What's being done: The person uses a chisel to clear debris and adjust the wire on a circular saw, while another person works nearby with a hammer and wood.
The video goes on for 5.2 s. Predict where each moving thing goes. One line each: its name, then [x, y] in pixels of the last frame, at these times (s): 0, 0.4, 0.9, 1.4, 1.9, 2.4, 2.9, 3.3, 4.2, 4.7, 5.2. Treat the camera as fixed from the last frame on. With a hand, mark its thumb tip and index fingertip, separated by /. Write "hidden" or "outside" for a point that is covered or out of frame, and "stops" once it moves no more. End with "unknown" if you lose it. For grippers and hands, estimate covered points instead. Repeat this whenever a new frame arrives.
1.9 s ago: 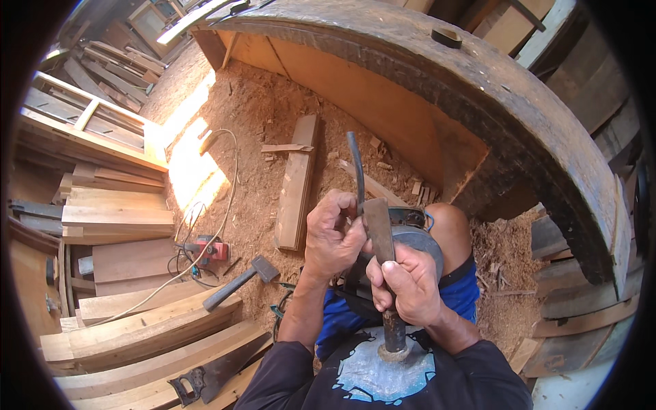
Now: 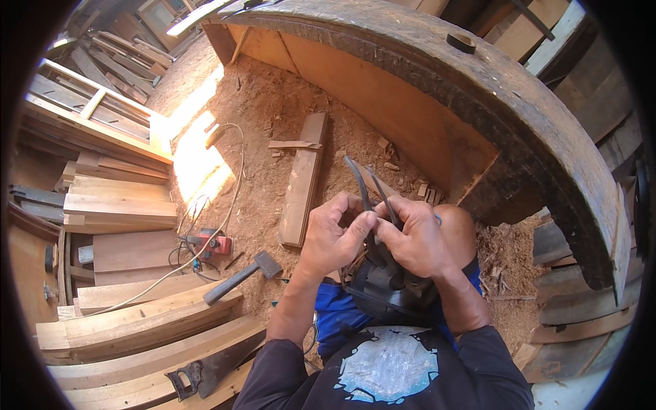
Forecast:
chisel with dark handle: [400, 228] [406, 231] [409, 224] [396, 274] [399, 268] [399, 289] [414, 248] [411, 243] [400, 263] [393, 263] [394, 265]
black power cord with blue wire: [365, 200] [368, 204] [375, 193] [364, 185] [361, 180] [368, 189] [380, 194] [382, 187] [373, 188] stops
left hand: [367, 213]/[365, 211] [364, 221]/[362, 216] [378, 220]/[375, 215] [363, 206]/[369, 201] [366, 206]/[369, 194] [362, 210]/[370, 193] [370, 214]/[382, 193] [373, 212]/[377, 199] [367, 207]/[372, 194] stops
right hand: [376, 223]/[380, 225] [381, 230]/[387, 234] [387, 220]/[388, 224] [394, 247]/[375, 254] [387, 244]/[374, 221] [397, 281]/[382, 258] [405, 229]/[395, 208] [400, 224]/[390, 208] [400, 241]/[388, 209] [396, 238]/[381, 210] [398, 239]/[381, 211]

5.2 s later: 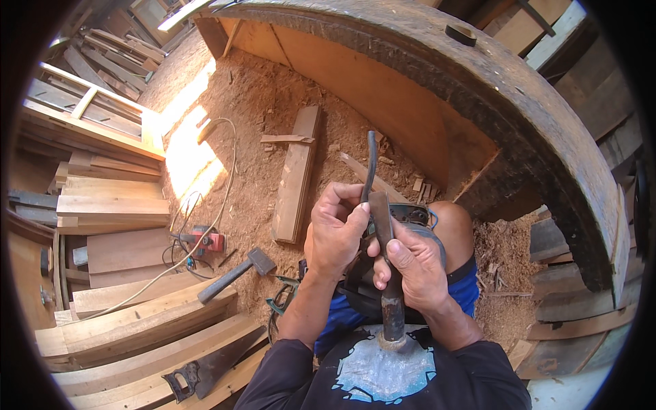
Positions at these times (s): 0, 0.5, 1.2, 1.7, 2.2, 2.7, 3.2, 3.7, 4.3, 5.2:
chisel with dark handle: [390, 266] [391, 272] [435, 248] [589, 139] [568, 125] [578, 140] [584, 148] stops
black power cord with blue wire: [369, 181] [372, 182] [352, 180] [352, 180] [344, 185] [343, 183] [354, 188] [358, 188] [366, 188] [377, 175]
left hand: [366, 205]/[365, 192] [367, 208]/[368, 195] [351, 204]/[347, 189] [353, 207]/[353, 190] [352, 210]/[349, 190] [351, 208]/[344, 188] [356, 212]/[348, 196] [364, 209]/[361, 205] [349, 213]/[351, 203] [362, 194]/[366, 180]
right hand: [393, 240]/[376, 210] [397, 244]/[378, 213] [436, 218]/[422, 189] [576, 128]/[575, 71] [555, 120]/[559, 112] [578, 140]/[576, 129] [367, 232]/[377, 210] [371, 223]/[377, 214] [376, 217]/[387, 219] [371, 201]/[377, 205]

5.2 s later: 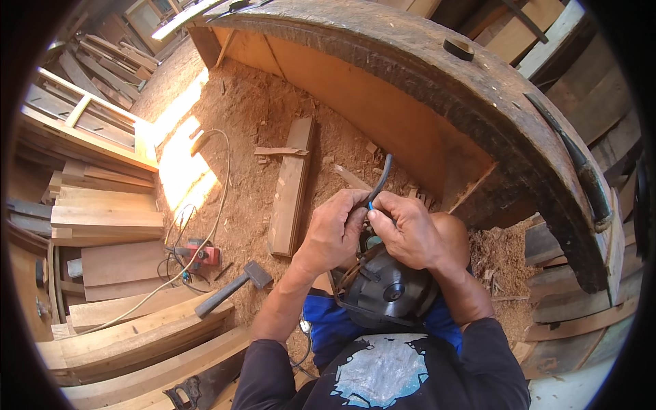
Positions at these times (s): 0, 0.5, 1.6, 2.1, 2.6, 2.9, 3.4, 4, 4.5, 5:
black power cord with blue wire: [375, 192] [373, 200] [375, 197] [356, 183] [331, 185] [333, 181] [317, 187] [315, 188] [316, 188] [346, 180]
left hand: [361, 211]/[364, 196] [362, 216]/[356, 212] [368, 204]/[363, 203] [344, 194]/[355, 188] [325, 183]/[340, 183] [323, 176]/[339, 176] [340, 199]/[328, 188] [334, 211]/[325, 191] [335, 214]/[328, 194] [352, 194]/[359, 185]
right hand: [369, 217]/[375, 221] [367, 222]/[375, 232] [368, 218]/[377, 228] [362, 218]/[364, 214] [419, 204]/[410, 192] [379, 223]/[366, 212] [368, 227]/[365, 222] [368, 234]/[369, 225] [371, 236]/[373, 226] [591, 165]/[598, 137]

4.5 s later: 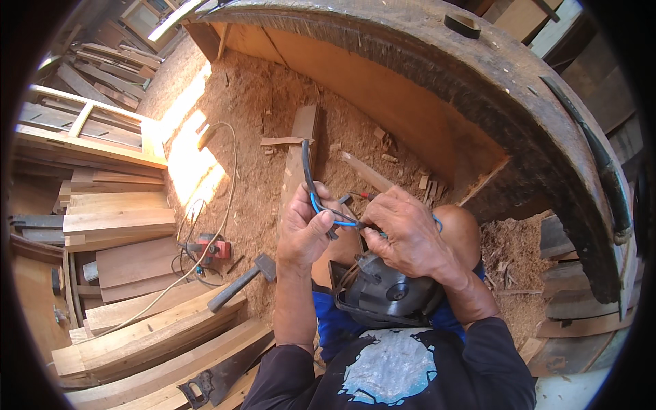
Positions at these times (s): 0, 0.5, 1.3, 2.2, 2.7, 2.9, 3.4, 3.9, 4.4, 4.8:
chisel with dark handle: [600, 154] [600, 154] [588, 202] [406, 258] [402, 265] [418, 250] [440, 186] [437, 182] [414, 210] [407, 216]
black power cord with blue wire: [311, 187] [342, 176] [338, 181] [351, 178] [351, 185] [377, 190] [403, 194] [400, 189] [383, 184] [384, 188]
left hand: [331, 214]/[325, 191] [349, 192]/[357, 181] [336, 201]/[345, 186] [349, 195]/[361, 187] [355, 200]/[371, 182] [370, 204]/[382, 181] [386, 213]/[396, 200] [382, 220]/[385, 208] [367, 208]/[368, 206] [366, 216]/[371, 215]
right hand: [371, 235]/[373, 225] [619, 177]/[628, 141] [578, 206]/[576, 157] [407, 248]/[390, 211] [403, 251]/[395, 207] [405, 239]/[400, 220] [409, 169]/[419, 186] [410, 152]/[411, 168] [376, 208]/[388, 205] [376, 214]/[389, 215]

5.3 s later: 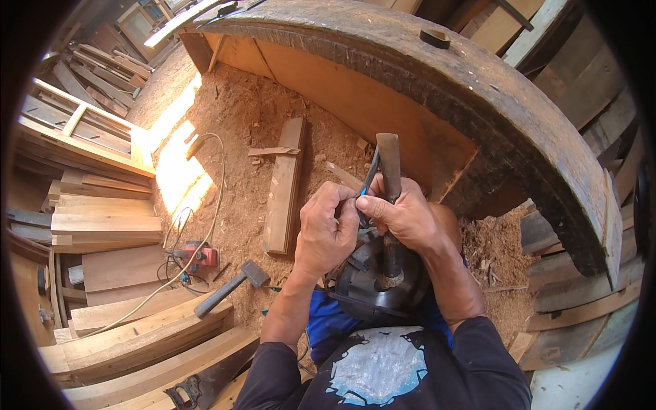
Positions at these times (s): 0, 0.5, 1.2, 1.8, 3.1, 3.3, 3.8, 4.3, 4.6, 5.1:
chisel with dark handle: [392, 210] [395, 213] [403, 220] [406, 249] [393, 270] [395, 268] [390, 271] [385, 270] [388, 269] [452, 236]
black power cord with blue wire: [368, 181] [375, 193] [379, 200] [363, 186] [364, 187] [366, 188] [369, 184] [366, 183] [368, 183] [363, 199]
left hand: [348, 200]/[351, 199] [356, 211]/[362, 213] [372, 210]/[377, 207] [362, 206]/[365, 202] [362, 211]/[366, 207] [364, 211]/[367, 206] [363, 210]/[367, 200] [361, 210]/[364, 200] [364, 210]/[366, 203] [360, 225]/[360, 220]
right hand: [358, 201]/[373, 209] [365, 208]/[378, 215] [370, 219]/[379, 222] [399, 227]/[385, 200] [389, 253]/[373, 231] [392, 252]/[376, 232] [388, 250]/[372, 223] [387, 250]/[369, 234] [389, 248]/[372, 226] [466, 209]/[451, 171]

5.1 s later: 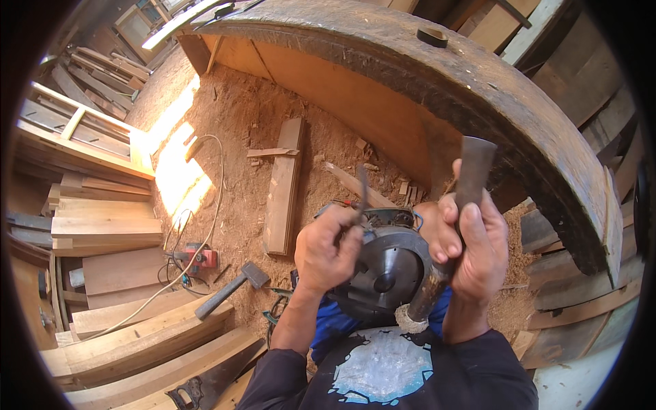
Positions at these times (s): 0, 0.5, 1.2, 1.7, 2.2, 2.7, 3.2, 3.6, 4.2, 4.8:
chisel with dark handle: [453, 238] [394, 230] [393, 238] [390, 241] [396, 264] [390, 283] [383, 277] stops
black power cord with blue wire: [363, 200] [356, 192] [361, 198] [359, 199] [349, 194] [353, 197] stops
left hand: [360, 225]/[360, 221] [345, 213]/[347, 210] [343, 211]/[343, 208] [351, 217]/[356, 209] [347, 210]/[359, 198] [351, 212]/[356, 204] [356, 220]/[355, 213] stops
right hand: [467, 210]/[452, 172] [357, 229]/[364, 210] [367, 232]/[363, 231] [364, 234]/[357, 230] [394, 234]/[377, 216] [390, 260]/[374, 237] [383, 250]/[367, 225] [384, 250]/[367, 226] [382, 251]/[362, 228] [391, 246]/[366, 231]

